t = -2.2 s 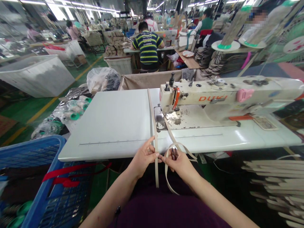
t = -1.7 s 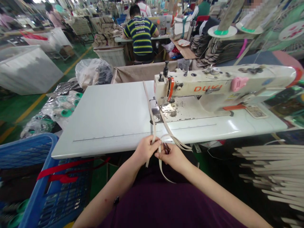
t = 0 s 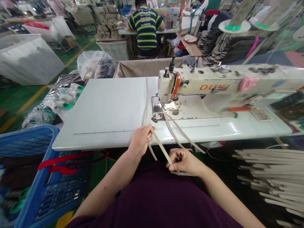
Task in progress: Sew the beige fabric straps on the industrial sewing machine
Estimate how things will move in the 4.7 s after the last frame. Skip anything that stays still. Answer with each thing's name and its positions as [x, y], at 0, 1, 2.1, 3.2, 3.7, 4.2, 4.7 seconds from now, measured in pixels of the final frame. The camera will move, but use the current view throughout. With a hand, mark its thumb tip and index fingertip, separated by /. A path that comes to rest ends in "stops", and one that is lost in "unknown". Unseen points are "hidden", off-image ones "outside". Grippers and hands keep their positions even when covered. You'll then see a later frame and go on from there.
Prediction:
beige fabric strap: [173, 135] [172, 132] [169, 129] [172, 132] stops
small dark thread snips: [179, 157] [175, 149] [176, 142] hidden hidden hidden hidden
left hand: [154, 124]/[155, 130] [158, 128]/[153, 133] [149, 135]/[152, 139] [157, 149]/[154, 144] [158, 151]/[156, 147] [158, 152]/[159, 151] [159, 152]/[159, 151]
right hand: [169, 169]/[170, 166] [166, 153]/[162, 152] [163, 146]/[162, 146] [160, 150]/[160, 155] stops

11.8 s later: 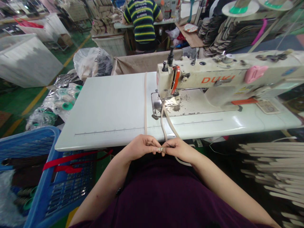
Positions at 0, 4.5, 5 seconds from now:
beige fabric strap: [145, 123] [70, 124] outside
beige fabric strap: [173, 129] [153, 115] [153, 115]
left hand: [162, 150]/[161, 150] [19, 133]/[31, 139] outside

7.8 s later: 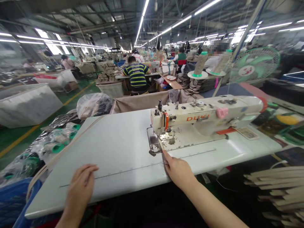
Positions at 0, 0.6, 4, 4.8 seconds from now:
beige fabric strap: [161, 147] [164, 151] [163, 150] [158, 140]

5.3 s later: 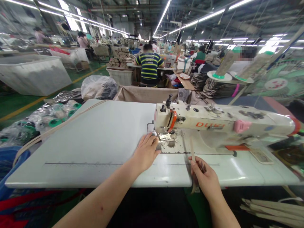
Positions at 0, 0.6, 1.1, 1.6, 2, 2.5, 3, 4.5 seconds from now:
beige fabric strap: [155, 131] [154, 124] [145, 116] [143, 120] [139, 123] [141, 135] [132, 155] [119, 148]
left hand: [159, 150]/[159, 140] [155, 131]/[159, 130] [155, 132]/[158, 130] [153, 136]/[154, 137] [153, 141]/[155, 141] [160, 148]/[159, 144] [158, 155]/[161, 148] [160, 168]/[164, 156]
right hand: [191, 160]/[189, 159] [193, 160]/[191, 160] [193, 160]/[191, 159] [194, 160]/[191, 160] [193, 160]/[191, 160] [194, 160]/[191, 160] [195, 161]/[191, 163] [198, 163]/[195, 166]

